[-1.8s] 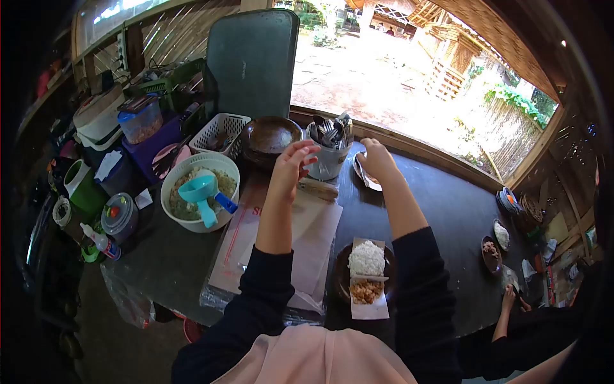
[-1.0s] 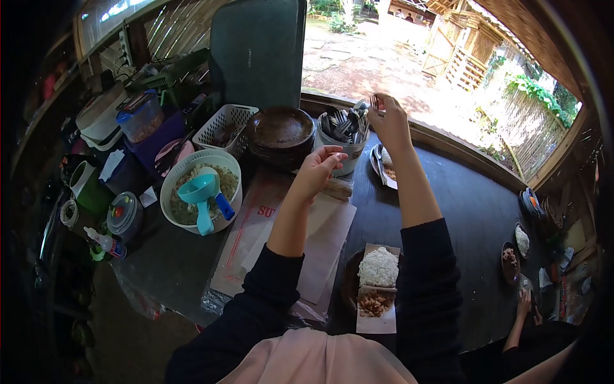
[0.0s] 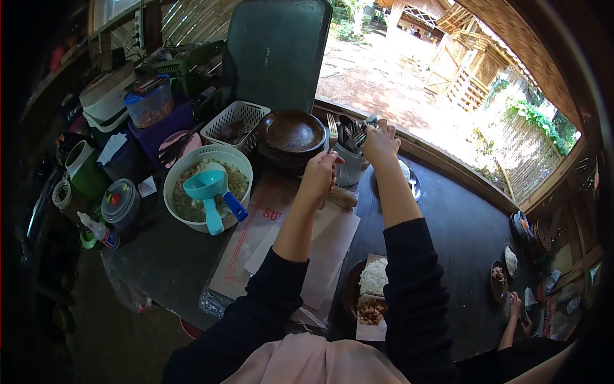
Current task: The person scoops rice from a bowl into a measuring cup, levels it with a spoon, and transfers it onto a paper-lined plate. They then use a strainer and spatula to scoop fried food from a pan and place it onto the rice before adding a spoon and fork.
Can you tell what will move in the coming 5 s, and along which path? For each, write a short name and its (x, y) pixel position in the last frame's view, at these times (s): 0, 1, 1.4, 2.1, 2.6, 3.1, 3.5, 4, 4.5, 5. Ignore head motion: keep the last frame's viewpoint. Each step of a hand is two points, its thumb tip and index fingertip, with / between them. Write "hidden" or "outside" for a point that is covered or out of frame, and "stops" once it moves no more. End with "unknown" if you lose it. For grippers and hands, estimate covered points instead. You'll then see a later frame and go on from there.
metal fork: (332, 144) (344, 162) (408, 259) (414, 308) (401, 324) (411, 310) (407, 308) stops
metal spoon: (367, 126) (396, 142) (398, 293) (383, 353) (366, 346) (352, 296) (350, 301) (353, 308) (359, 311) (358, 310)
left hand: (335, 153)/(341, 163) (350, 165)/(351, 164) (416, 242)/(411, 257) (403, 304)/(406, 318) (384, 301)/(386, 310) (350, 269)/(348, 265) (352, 277)/(354, 256) (357, 283)/(363, 265) stops
right hand: (369, 141)/(369, 133) (418, 136)/(417, 136) (440, 274)/(443, 277) (365, 339)/(378, 324) (400, 334)/(393, 330) (412, 324)/(411, 315) (407, 323)/(407, 313) (402, 326)/(406, 318) stops

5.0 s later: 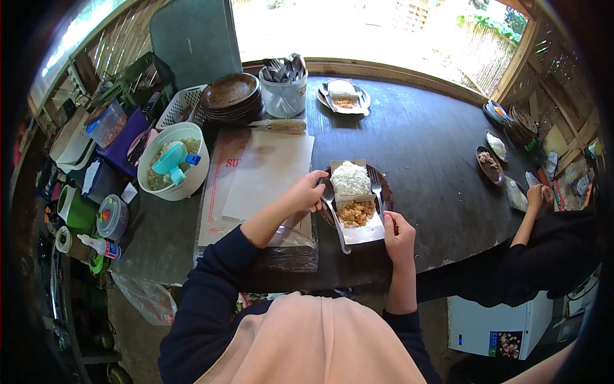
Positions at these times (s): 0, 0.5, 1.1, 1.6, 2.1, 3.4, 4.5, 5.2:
metal fork: (379, 197) (378, 198) (376, 202) (381, 158) (381, 148) (364, 186) hidden hidden
metal spoon: (334, 213) (334, 215) (332, 212) (341, 163) (343, 150) (321, 187) hidden hidden
dark brown paper-lined plate with rice and fried food: (355, 197) (355, 197) (352, 197) (356, 149) (358, 138) (337, 178) hidden hidden
left hand: (324, 186)/(328, 176) (325, 187)/(323, 168) (313, 194)/(318, 179) (325, 154)/(325, 145) (331, 142)/(329, 136) (288, 321)/(290, 323) outside (89, 376)/(92, 378)
right hand: (388, 217)/(387, 214) (392, 216)/(391, 211) (390, 207)/(391, 196) (389, 161)/(388, 154) (389, 151)/(388, 145) (294, 323)/(300, 329) outside (92, 379)/(96, 380)

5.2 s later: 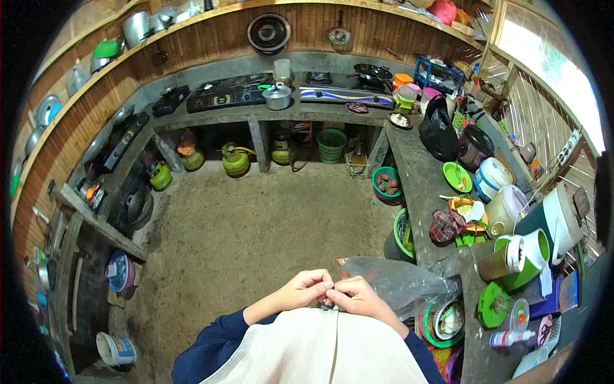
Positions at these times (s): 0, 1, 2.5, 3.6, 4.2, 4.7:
left hand: (329, 285)/(328, 293) (340, 96)/(339, 101) (381, 67)/(380, 70) (384, 67)/(383, 69) (369, 65)/(369, 66) (353, 68)/(350, 68)
right hand: (328, 296)/(326, 301) (341, 97)/(340, 102) (403, 104)/(401, 106) (416, 108)/(419, 110) (382, 96)/(383, 98) (375, 99)/(379, 104)

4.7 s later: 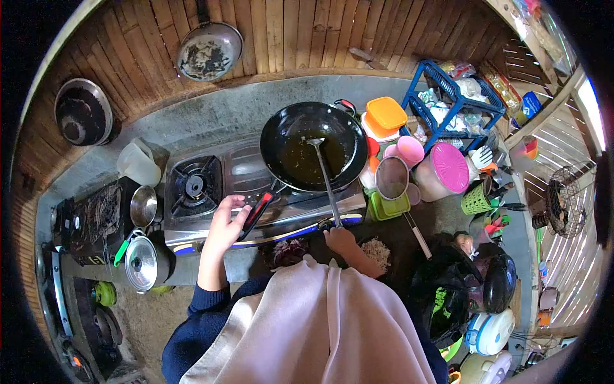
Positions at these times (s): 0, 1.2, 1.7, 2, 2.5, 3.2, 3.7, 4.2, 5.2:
left hand: (248, 209)/(243, 200) (252, 233)/(239, 220) (264, 214)/(252, 215) (264, 214)/(253, 215) (266, 210)/(257, 204) (267, 200)/(258, 197) (265, 196)/(256, 192) unknown
right hand: (324, 232)/(332, 238) (333, 251)/(335, 252) (324, 236)/(334, 230) (326, 237)/(333, 231) (329, 234)/(329, 234) (330, 237)/(330, 235) (328, 237)/(329, 235) (323, 234)/(330, 236) (325, 233)/(329, 235)

